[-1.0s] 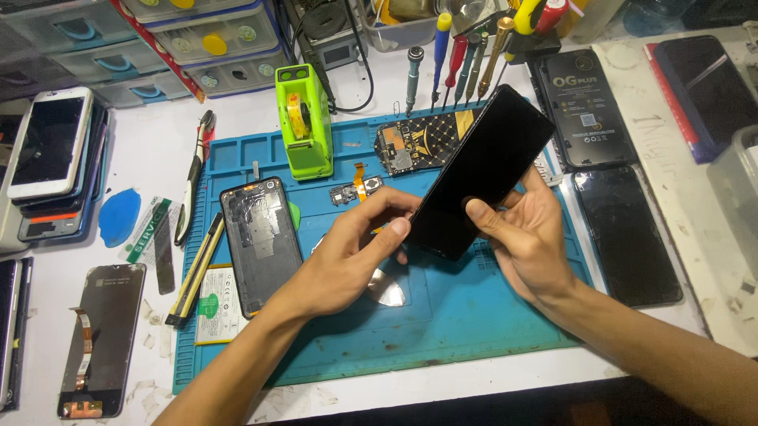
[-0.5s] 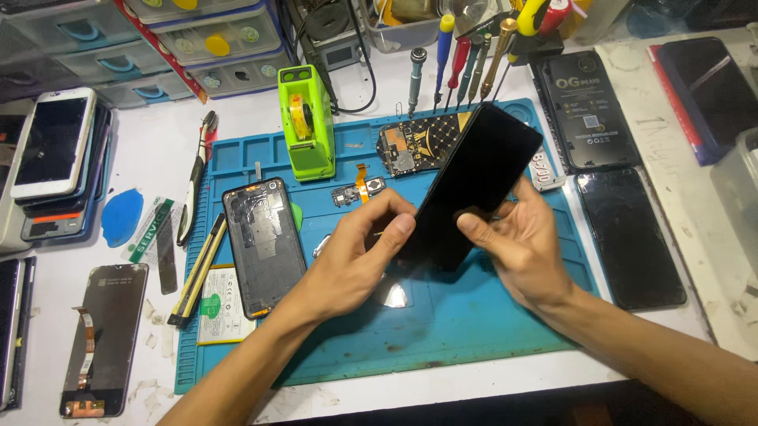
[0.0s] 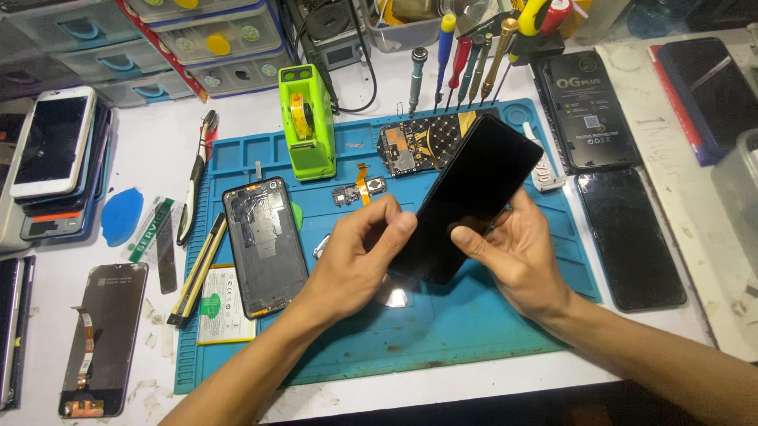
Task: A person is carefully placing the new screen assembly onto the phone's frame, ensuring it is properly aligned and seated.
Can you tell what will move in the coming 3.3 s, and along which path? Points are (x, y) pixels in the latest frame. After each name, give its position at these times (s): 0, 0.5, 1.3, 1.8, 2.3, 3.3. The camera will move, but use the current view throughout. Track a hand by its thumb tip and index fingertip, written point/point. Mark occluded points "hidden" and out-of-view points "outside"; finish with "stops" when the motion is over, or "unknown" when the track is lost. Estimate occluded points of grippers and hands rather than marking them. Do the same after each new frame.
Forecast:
black phone with screen assembly: (465, 199) (492, 169) (459, 209) (477, 187) (468, 202) (490, 171)
left hand: (406, 216)/(406, 240) (410, 224)/(440, 206) (409, 217)/(400, 251) (412, 224)/(422, 232) (410, 218)/(397, 250) (412, 227)/(437, 208)
right hand: (459, 225)/(473, 180) (486, 198)/(499, 160) (453, 235)/(462, 193) (466, 212)/(480, 172) (456, 238)/(469, 188) (483, 199)/(493, 163)

